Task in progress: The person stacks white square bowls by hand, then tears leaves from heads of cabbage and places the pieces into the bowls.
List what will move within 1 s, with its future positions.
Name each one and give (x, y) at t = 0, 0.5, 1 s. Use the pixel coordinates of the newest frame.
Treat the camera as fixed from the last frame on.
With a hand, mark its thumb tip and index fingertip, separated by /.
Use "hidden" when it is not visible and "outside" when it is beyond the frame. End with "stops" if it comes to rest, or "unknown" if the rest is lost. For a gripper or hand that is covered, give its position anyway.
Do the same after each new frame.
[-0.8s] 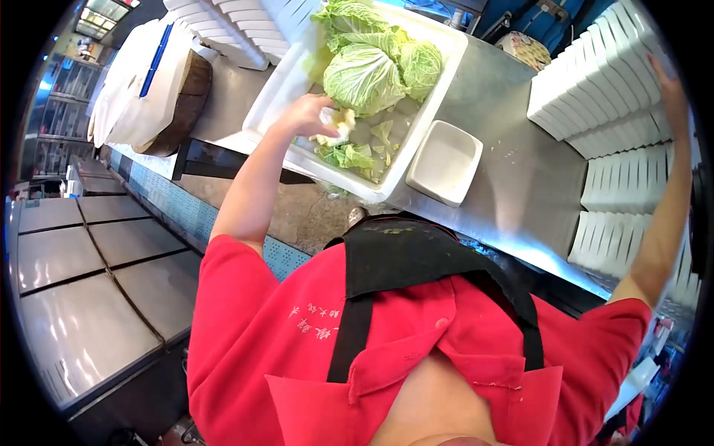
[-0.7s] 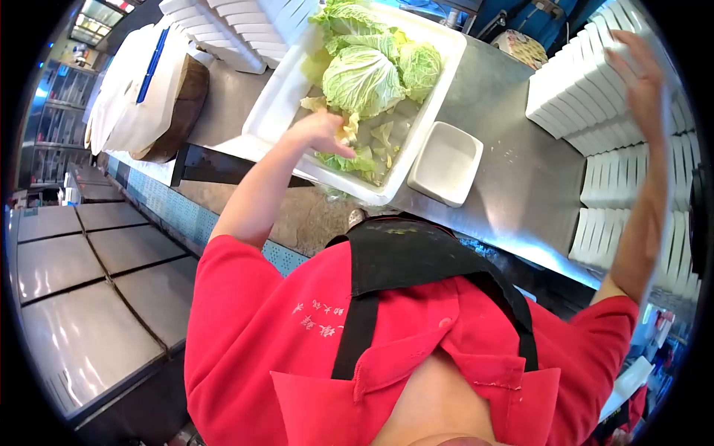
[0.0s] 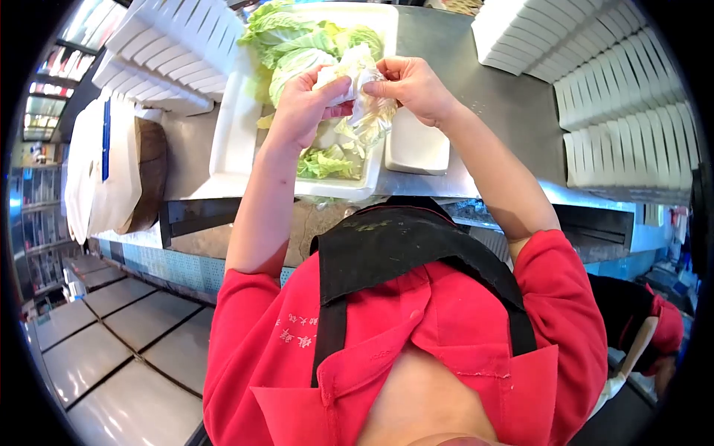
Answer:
pale cabbage leaves: (359, 89) (417, 133) (419, 122)
left hand: (350, 79)/(351, 71) (402, 87)/(399, 71) (303, 137)/(289, 129)
right hand: (365, 90)/(362, 83) (421, 130)/(433, 124) (411, 169)/(412, 157)

